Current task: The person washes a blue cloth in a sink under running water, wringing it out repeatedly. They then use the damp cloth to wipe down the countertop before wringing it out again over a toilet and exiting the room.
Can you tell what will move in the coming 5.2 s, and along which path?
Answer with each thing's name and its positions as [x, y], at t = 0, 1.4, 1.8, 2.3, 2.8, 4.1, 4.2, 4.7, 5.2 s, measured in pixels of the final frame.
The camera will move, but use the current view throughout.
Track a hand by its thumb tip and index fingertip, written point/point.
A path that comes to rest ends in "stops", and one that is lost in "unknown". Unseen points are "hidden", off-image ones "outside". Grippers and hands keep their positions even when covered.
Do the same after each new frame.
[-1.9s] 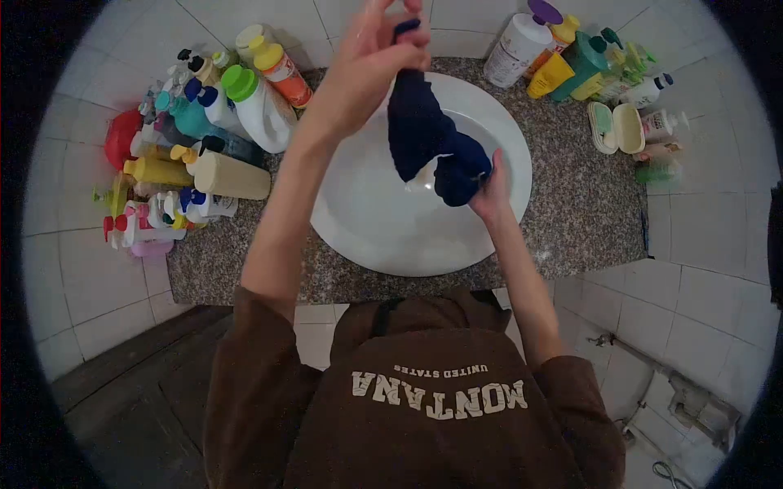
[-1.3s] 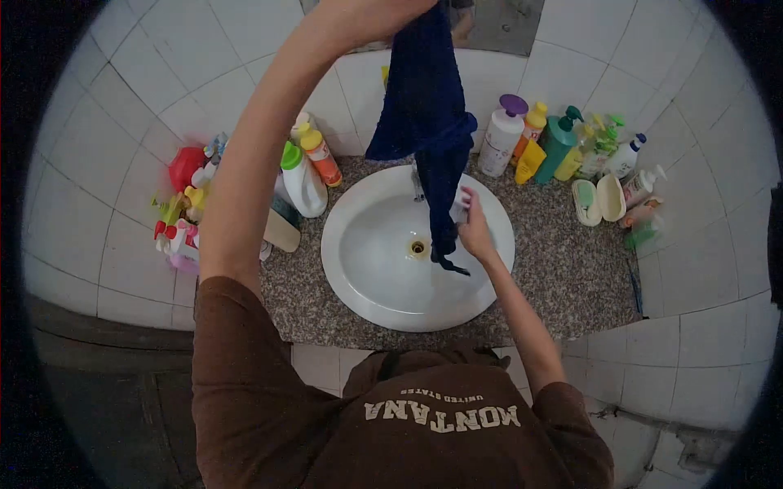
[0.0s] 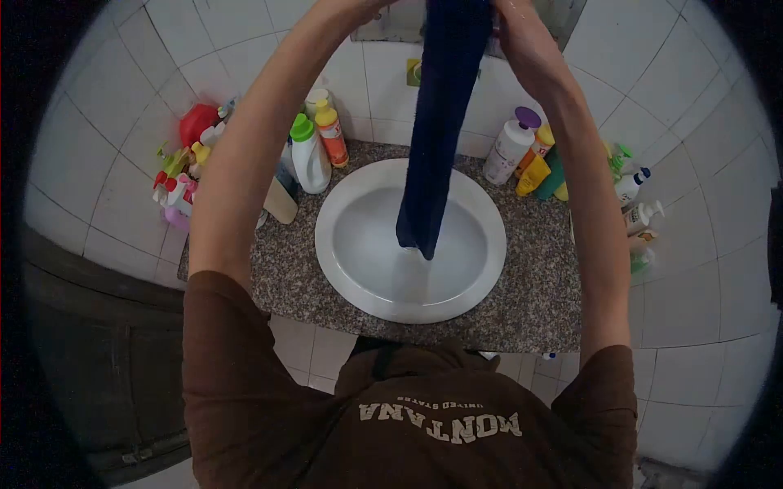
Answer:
blue cloth: [443, 104] [446, 184] [451, 151] [405, 203] [397, 168] [387, 213] [386, 221] [413, 239] [425, 216]
left hand: outside [460, 152]/[468, 130] [437, 131]/[450, 111] [336, 243]/[335, 199] [421, 205]/[401, 143] [400, 214]/[406, 220] [406, 217]/[410, 221] [413, 238]/[425, 234] [434, 214]/[441, 209]
right hand: [532, 4]/outside [463, 231]/[488, 208] [420, 191]/[449, 154] [414, 195]/[405, 163] [392, 156]/[400, 128] [420, 198]/[393, 189] [419, 205]/[404, 192] [405, 246]/[409, 248] [417, 218]/[418, 222]

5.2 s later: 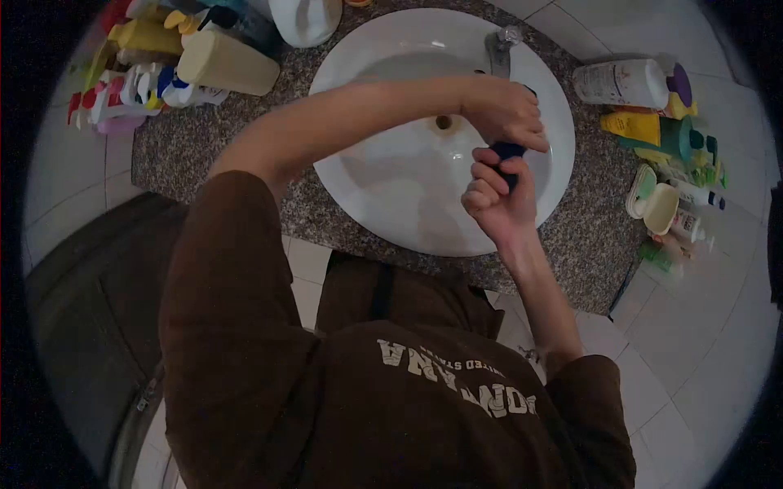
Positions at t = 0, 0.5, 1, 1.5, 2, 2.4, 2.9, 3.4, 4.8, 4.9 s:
blue cloth: [507, 152] [515, 126] [493, 140] [498, 189] [497, 165] [468, 157] [494, 190] [497, 167] [396, 256] [348, 263]
left hand: [515, 143]/[531, 144] [514, 134]/[508, 133] [523, 156]/[505, 163] [539, 195]/[521, 212] [494, 195]/[488, 177] [459, 144]/[484, 145] [504, 165]/[528, 189] [506, 144]/[534, 162] [294, 216]/[338, 187] [279, 268]/[304, 229]
right hand: [499, 164]/[496, 166] [526, 129]/[516, 119] [550, 178]/[571, 131] [541, 159]/[534, 136] [526, 158]/[524, 148] [458, 173]/[464, 174] [474, 200]/[477, 207] [480, 173]/[478, 177] [479, 222]/[446, 192] [389, 240]/[366, 216]

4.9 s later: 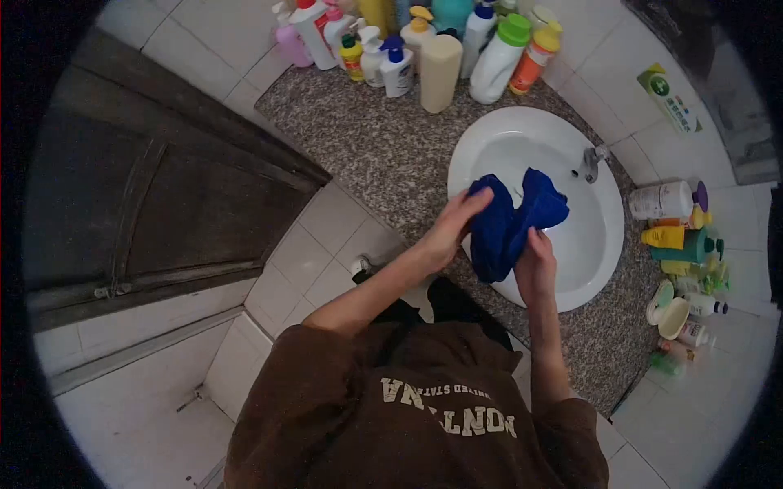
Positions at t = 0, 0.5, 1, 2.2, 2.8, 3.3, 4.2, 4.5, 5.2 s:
blue cloth: [508, 226] [247, 238] [248, 210] [310, 99] [334, 96] [438, 198] [487, 316] [503, 200] [592, 349]
left hand: [486, 189]/[493, 187] [243, 229]/[241, 203] [226, 196]/[225, 176] [307, 112]/[304, 91] [323, 109]/[325, 92] [427, 209]/[433, 191] [479, 319]/[494, 315] [485, 209]/[496, 187] [577, 347]/[595, 337]
right hand: [540, 222]/[520, 208] [256, 211]/[244, 219] [259, 187]/[257, 192] [326, 163]/[341, 162] [367, 203]/[371, 206] [418, 291]/[420, 291] [499, 338]/[500, 338] [519, 333]/[521, 334] [590, 397]/[590, 397]

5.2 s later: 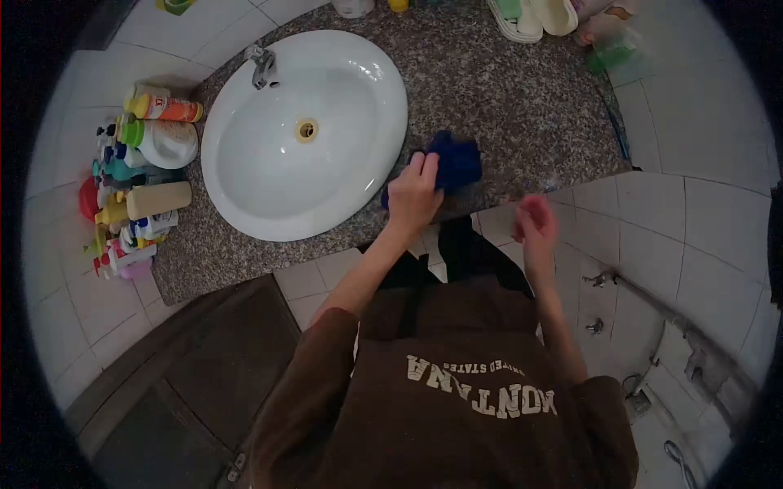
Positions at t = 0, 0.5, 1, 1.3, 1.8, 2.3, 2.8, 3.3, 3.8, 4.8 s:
blue cloth: [445, 165] [471, 115] [383, 48] [476, 106] [525, 115] [557, 83] [571, 171] [532, 157] [389, 203] [210, 173]
left hand: [426, 184]/[423, 156] [452, 128]/[454, 106] [392, 68]/[386, 51] [466, 121]/[470, 99] [539, 136]/[536, 102] [571, 99]/[571, 75] [561, 182]/[571, 162] [539, 172]/[537, 141] [385, 224]/[389, 188] [218, 164]/[203, 157]
right hand: [517, 208]/[518, 208] [546, 163]/[547, 160] [548, 156]/[549, 156] [562, 168]/[563, 168] [612, 218]/[612, 216] [639, 239]/[640, 239] [638, 232]/[639, 233] [619, 238]/[619, 237] [588, 213]/[588, 211] [360, 194]/[360, 193]

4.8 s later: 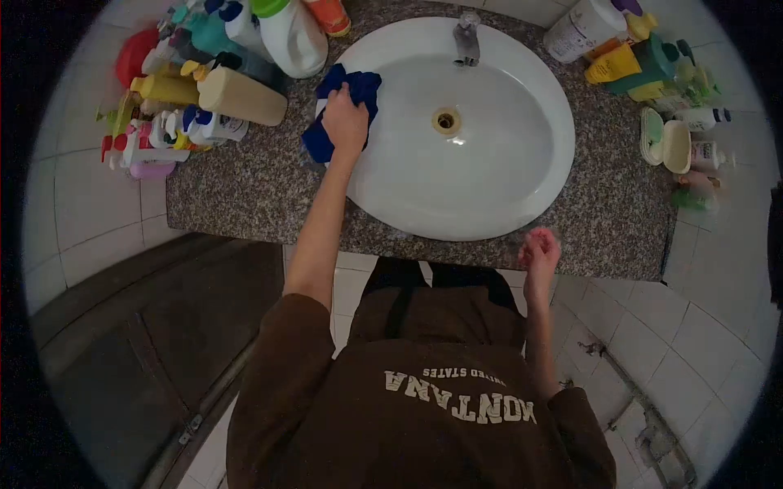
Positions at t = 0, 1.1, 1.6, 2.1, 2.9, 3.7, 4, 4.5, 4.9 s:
blue cloth: [343, 108] [566, 174] [467, 131] [452, 109] [460, 116] [451, 106] [451, 125] [463, 108] [459, 109]
left hand: [359, 104]/[344, 84] [558, 186]/[572, 170] [443, 107]/[466, 106] [439, 88]/[459, 90] [444, 96]/[460, 101] [436, 83]/[440, 92] [452, 94]/[445, 99] [444, 81]/[462, 93] [453, 84]/[471, 92]
right hand: [530, 234]/[531, 233] [602, 259]/[603, 259] [563, 174]/[562, 173] [463, 24]/[467, 15] [501, 95]/[505, 100] [455, 89]/[457, 87] [448, 88]/[451, 93] [477, 88]/[495, 85] [488, 29]/[492, 14]

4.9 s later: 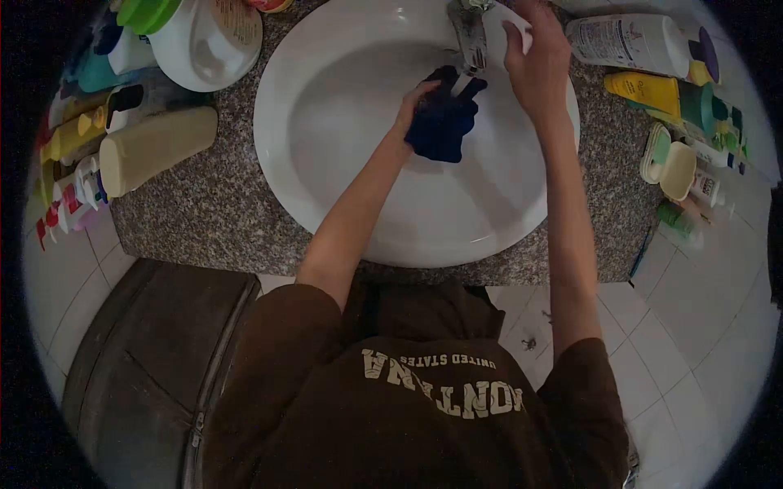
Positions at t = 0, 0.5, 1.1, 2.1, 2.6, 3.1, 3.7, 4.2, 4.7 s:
blue cloth: [443, 116] [434, 120] [434, 126] [459, 131] [409, 367] [353, 463] [350, 455] [303, 459] [321, 470]
left hand: [438, 81]/[461, 92] [427, 87]/[447, 90] [416, 90]/[453, 86] [447, 96]/[440, 102] [354, 444]/[313, 407] [360, 469]/[349, 458] [352, 459]/[350, 453] [304, 462]/[302, 458] [327, 476]/[324, 471]
right hand: [510, 26]/[522, 5] outside [427, 116]/[452, 85] [489, 115]/[468, 109] [429, 375]/[353, 367] [354, 469]/[337, 462] [319, 449]/[317, 446] [263, 440]/[265, 436] [298, 459]/[302, 456]

